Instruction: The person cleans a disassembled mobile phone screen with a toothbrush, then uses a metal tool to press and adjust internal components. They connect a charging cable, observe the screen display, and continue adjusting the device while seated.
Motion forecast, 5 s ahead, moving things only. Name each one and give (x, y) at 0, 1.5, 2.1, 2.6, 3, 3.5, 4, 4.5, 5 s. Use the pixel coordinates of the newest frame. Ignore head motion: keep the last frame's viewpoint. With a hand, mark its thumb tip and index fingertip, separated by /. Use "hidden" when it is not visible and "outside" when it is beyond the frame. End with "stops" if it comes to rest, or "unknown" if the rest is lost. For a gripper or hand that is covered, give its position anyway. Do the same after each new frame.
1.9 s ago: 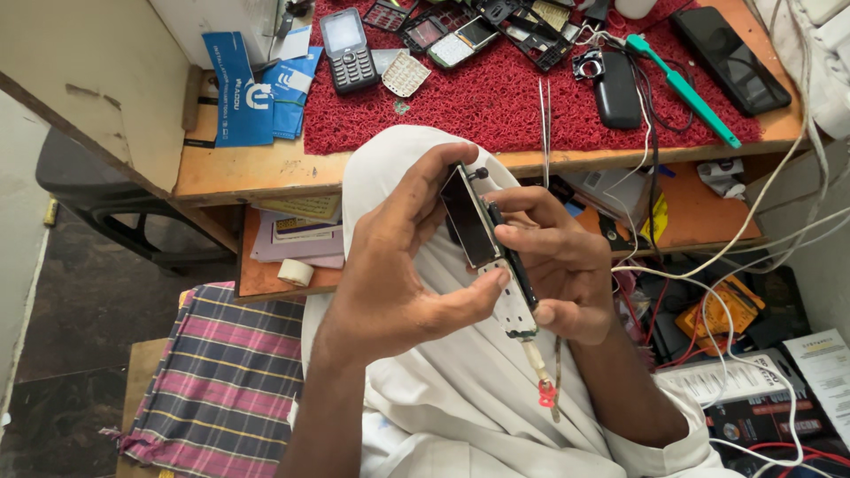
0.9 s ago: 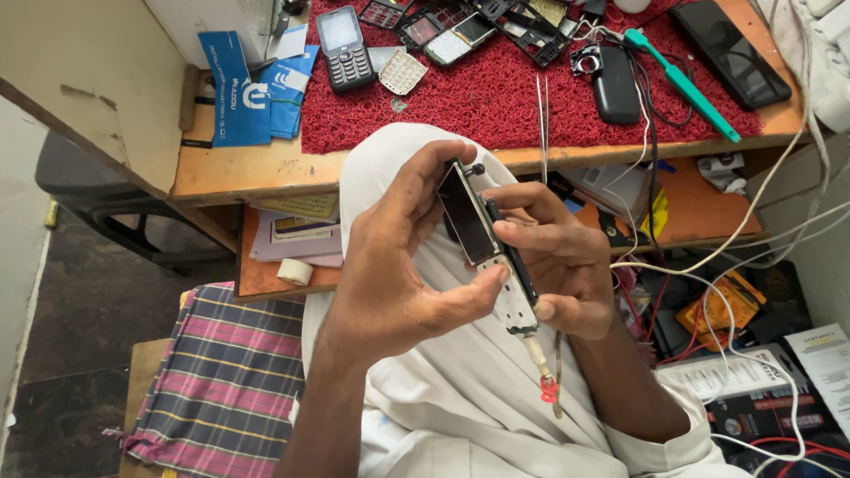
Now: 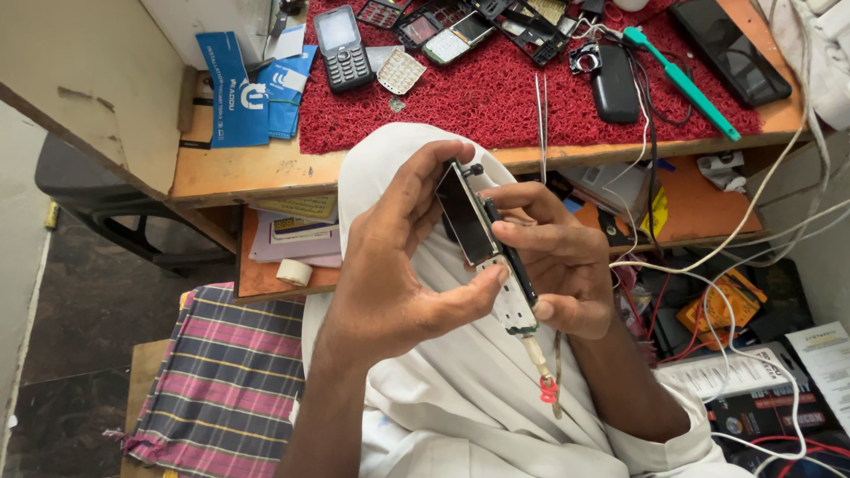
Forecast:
disassembled keypad phone with screen and attached charging cable: (487, 247) (490, 246) (491, 246) (494, 247) (499, 247) (549, 242) (612, 251) (562, 228) (561, 241)
left hand: (498, 276)/(467, 150) (499, 275)/(468, 148) (501, 272)/(470, 146) (505, 274)/(474, 148) (513, 275)/(479, 150) (569, 271)/(538, 137) (636, 290)/(621, 131) (553, 261)/(473, 114) (505, 289)/(485, 219)
right hand: (544, 308)/(501, 230) (547, 308)/(502, 230) (549, 307)/(505, 228) (550, 306)/(507, 228) (556, 310)/(512, 231) (605, 308)/(568, 219) (669, 327)/(641, 226) (636, 296)/(594, 198) (625, 323)/(605, 217)

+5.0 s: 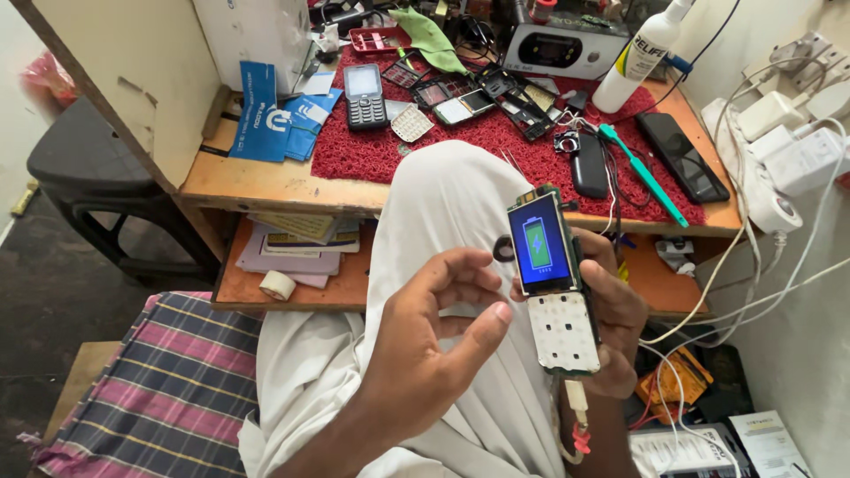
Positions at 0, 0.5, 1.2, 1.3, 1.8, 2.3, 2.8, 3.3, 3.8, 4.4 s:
disassembled keypad phone with screen and attached charging cable: (552, 281) (547, 284) (531, 286) (523, 278) (537, 274) (538, 271) stops
left hand: (507, 314)/(492, 256) (524, 333)/(524, 320) (526, 311)/(547, 314) (521, 309)/(539, 305) (529, 307)/(527, 305) (517, 304)/(528, 297) (506, 294)/(525, 296) (507, 293)/(523, 301) (508, 292)/(520, 308) (504, 290)/(517, 316)
right hand: (601, 355)/(589, 266) (596, 351)/(579, 267) (575, 351)/(580, 269) (568, 348)/(574, 242) (558, 320)/(511, 261) (551, 305)/(514, 258) (558, 299)/(518, 253) (558, 298)/(516, 254) (558, 302)/(516, 253) (575, 294)/(521, 250)

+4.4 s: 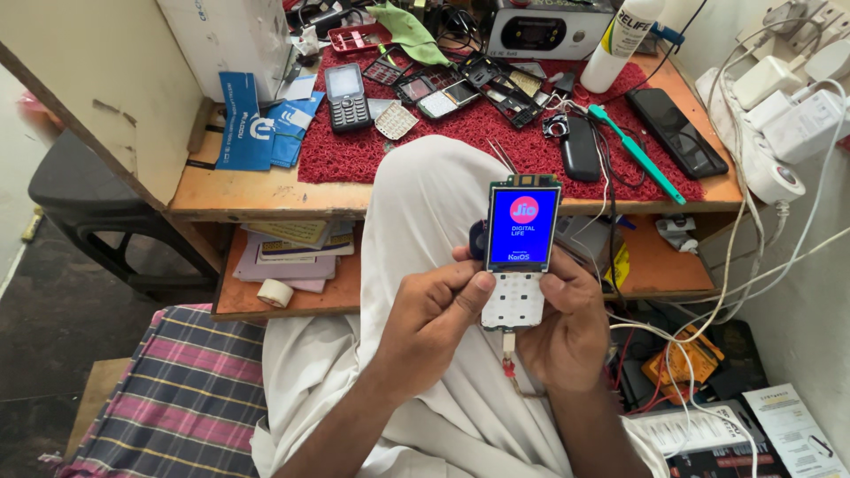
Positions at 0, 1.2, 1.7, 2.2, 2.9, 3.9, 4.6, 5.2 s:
left hand: (485, 278)/(501, 303) (482, 280)/(501, 302) (481, 280)/(506, 293) (481, 278)/(497, 303) (481, 280)/(495, 305) (492, 281)/(513, 290) stops
right hand: (554, 276)/(499, 238) (558, 274)/(500, 237) (558, 274)/(501, 236) (557, 274)/(500, 236) (556, 277)/(501, 234) (563, 296)/(502, 239) (541, 295)/(502, 241) (537, 282)/(502, 239)

